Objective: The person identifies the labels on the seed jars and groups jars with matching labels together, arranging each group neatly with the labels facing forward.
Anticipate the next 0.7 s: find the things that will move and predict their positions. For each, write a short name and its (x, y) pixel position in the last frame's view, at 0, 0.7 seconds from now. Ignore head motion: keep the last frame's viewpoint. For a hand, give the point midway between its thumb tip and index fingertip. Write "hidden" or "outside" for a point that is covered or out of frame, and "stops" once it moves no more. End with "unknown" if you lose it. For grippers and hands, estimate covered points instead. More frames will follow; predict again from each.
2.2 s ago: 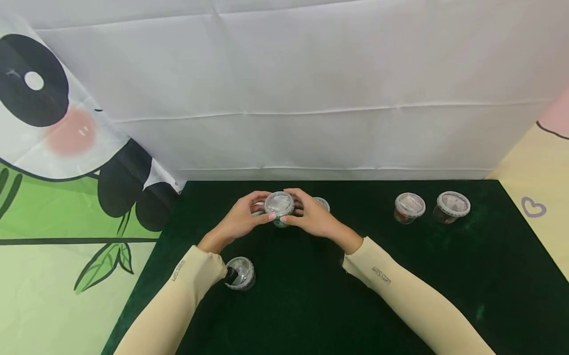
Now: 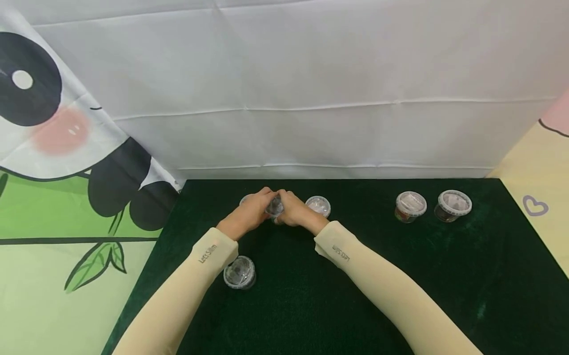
right hand: (268, 206) (279, 194)

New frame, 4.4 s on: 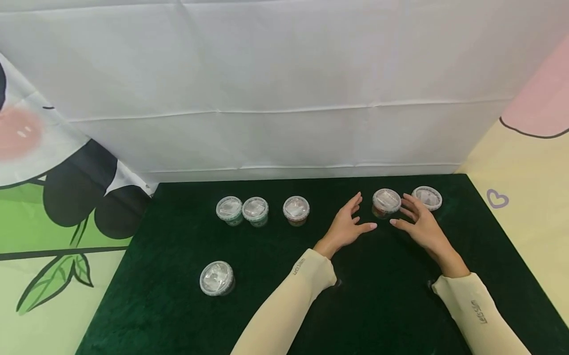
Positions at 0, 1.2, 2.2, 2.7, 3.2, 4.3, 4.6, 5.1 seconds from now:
seed jar with red label: (386, 203) (387, 204) (365, 221) (353, 222) (348, 227) (342, 234) stops
left hand: (359, 207) (372, 207) (350, 215) (341, 217) (333, 221) (326, 223) stops
right hand: (388, 206) (384, 202) (364, 214) (353, 216) (349, 217) (342, 221) stops

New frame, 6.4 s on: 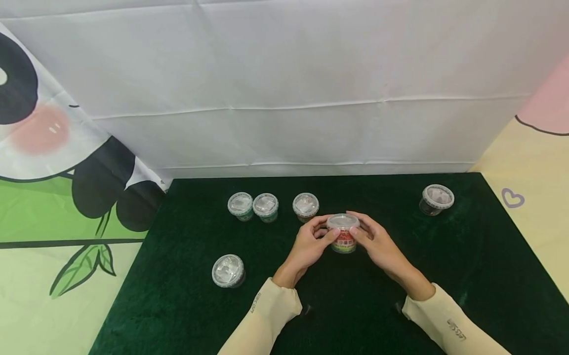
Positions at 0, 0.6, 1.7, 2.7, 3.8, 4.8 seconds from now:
seed jar with red label: (343, 232) (344, 224) (339, 210) (336, 207) stops
left hand: (328, 221) (330, 216) (325, 206) (324, 202) (323, 204) (336, 207)
right hand: (342, 219) (344, 216) (335, 206) (332, 203) (329, 203) (355, 202)

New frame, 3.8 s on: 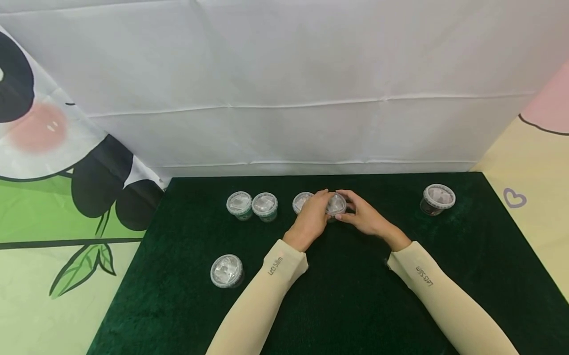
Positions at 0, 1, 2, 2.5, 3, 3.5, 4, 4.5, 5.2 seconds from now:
left hand: (323, 203) (336, 206) (361, 215) (366, 215) (374, 213) (385, 214) (401, 215) (408, 209) (414, 207)
right hand: (329, 202) (356, 202) (396, 207) (417, 212) (436, 215) (445, 213) (448, 206) (444, 202) (436, 200)

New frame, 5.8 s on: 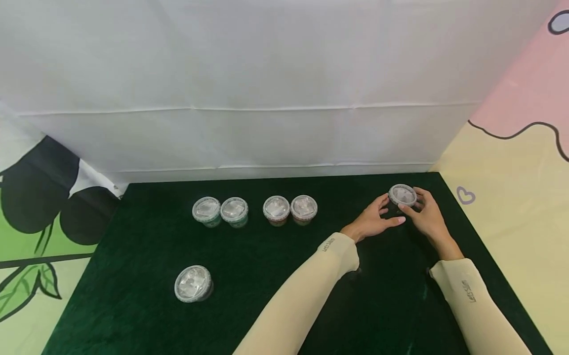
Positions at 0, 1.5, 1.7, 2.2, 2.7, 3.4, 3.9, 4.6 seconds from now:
seed jar with purple label: (401, 199) (378, 212) (372, 216) (358, 219) (350, 221) (336, 223) (330, 225) (326, 226)
left hand: (386, 205) (360, 206) (357, 208) (345, 212) (337, 214) (323, 216) (316, 216) (313, 217)
right hand: (398, 196) (375, 207) (370, 210) (357, 212) (348, 212) (334, 214) (328, 214) (325, 215)

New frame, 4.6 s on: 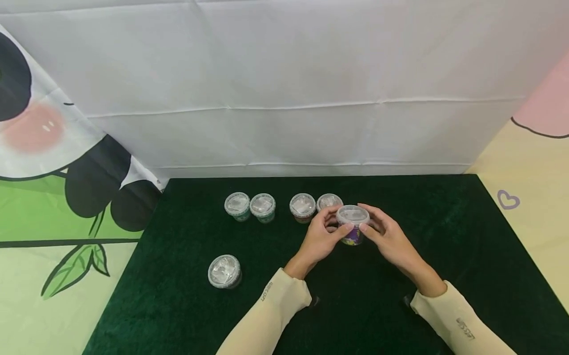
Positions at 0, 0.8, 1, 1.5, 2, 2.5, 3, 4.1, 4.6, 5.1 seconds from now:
seed jar with purple label: (352, 224) (351, 223) (351, 223) (350, 223) (347, 224) (345, 224) (346, 224) (334, 231) (316, 238) (295, 242)
left hand: (338, 215) (334, 212) (335, 213) (336, 214) (332, 214) (331, 213) (330, 214) (320, 220) (304, 229) (282, 233)
right hand: (351, 214) (349, 213) (348, 212) (347, 212) (345, 212) (343, 212) (343, 211) (332, 218) (314, 226) (292, 232)

